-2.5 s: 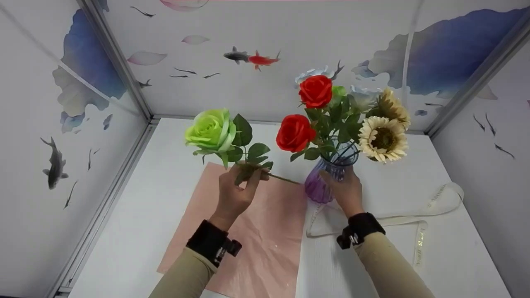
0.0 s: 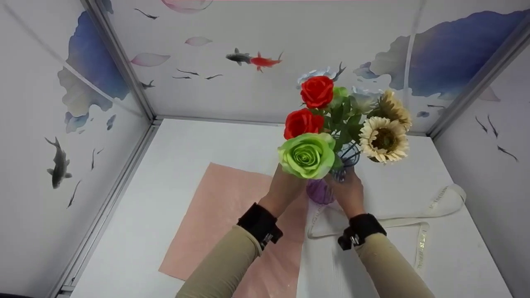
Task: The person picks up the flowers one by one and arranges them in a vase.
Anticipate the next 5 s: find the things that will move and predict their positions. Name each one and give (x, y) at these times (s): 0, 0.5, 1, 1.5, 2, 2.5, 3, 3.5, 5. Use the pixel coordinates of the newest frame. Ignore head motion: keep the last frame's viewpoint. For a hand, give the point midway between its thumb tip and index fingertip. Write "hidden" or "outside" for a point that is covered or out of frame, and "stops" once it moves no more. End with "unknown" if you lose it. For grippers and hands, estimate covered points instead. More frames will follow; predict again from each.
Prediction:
light green rose with leafy stem: hidden (331, 155) (347, 144) (331, 133) (318, 131) (317, 127) (321, 127) (324, 128) (327, 130)

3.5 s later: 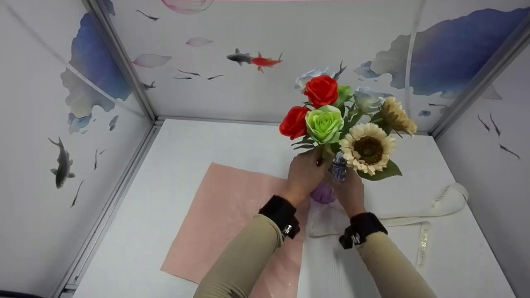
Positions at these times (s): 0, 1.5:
left hand: (333, 156) (317, 162)

